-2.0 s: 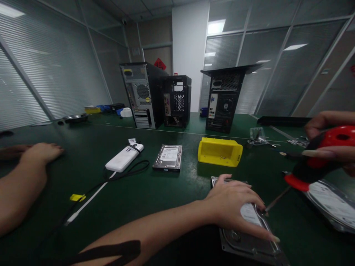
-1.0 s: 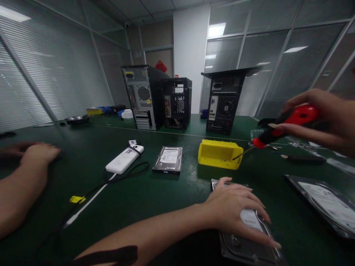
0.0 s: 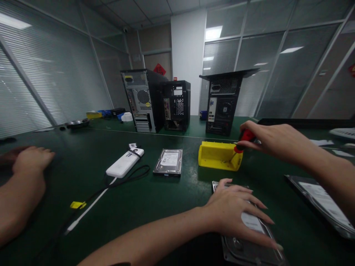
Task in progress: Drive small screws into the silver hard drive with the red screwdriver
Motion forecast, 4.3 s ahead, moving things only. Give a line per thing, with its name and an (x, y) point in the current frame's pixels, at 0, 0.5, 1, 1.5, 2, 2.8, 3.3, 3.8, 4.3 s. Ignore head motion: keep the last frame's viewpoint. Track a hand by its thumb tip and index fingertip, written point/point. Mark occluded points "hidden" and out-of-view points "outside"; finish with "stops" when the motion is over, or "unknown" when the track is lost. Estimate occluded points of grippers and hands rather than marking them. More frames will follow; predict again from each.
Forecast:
red and black screwdriver: (242, 143) (246, 141) (251, 139) (250, 143) (250, 142) (251, 142) (255, 141) (255, 138) (265, 136)
small screw: hidden hidden hidden hidden hidden hidden hidden (216, 193) (219, 224)
left hand: (277, 253)/(272, 227) (279, 247)/(273, 222) (218, 163)/(222, 160) (225, 166)/(226, 164) (226, 165)/(226, 165) (228, 161)/(226, 161) (223, 163)/(222, 164) (213, 194)/(216, 195) (218, 225)/(218, 224)
right hand: (240, 144)/(244, 132) (246, 142)/(249, 128) (251, 140)/(255, 127) (249, 142)/(253, 130) (250, 142)/(254, 130) (251, 141)/(255, 129) (255, 141)/(257, 128) (255, 140)/(259, 126) (272, 139)/(270, 121)

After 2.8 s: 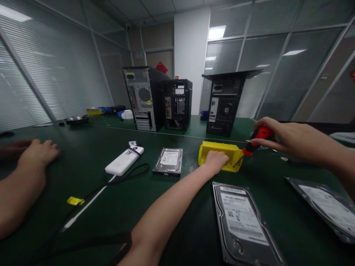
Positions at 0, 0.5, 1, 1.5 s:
red and black screwdriver: (254, 143) (258, 143) (258, 140) (270, 138)
small screw: hidden hidden (217, 194) (220, 226)
left hand: (229, 162)/(227, 162) (225, 164)/(223, 165) (215, 195)/(217, 196) (218, 227)/(218, 225)
right hand: (254, 143)/(258, 131) (258, 142)/(261, 130) (258, 141)/(262, 128) (277, 141)/(274, 123)

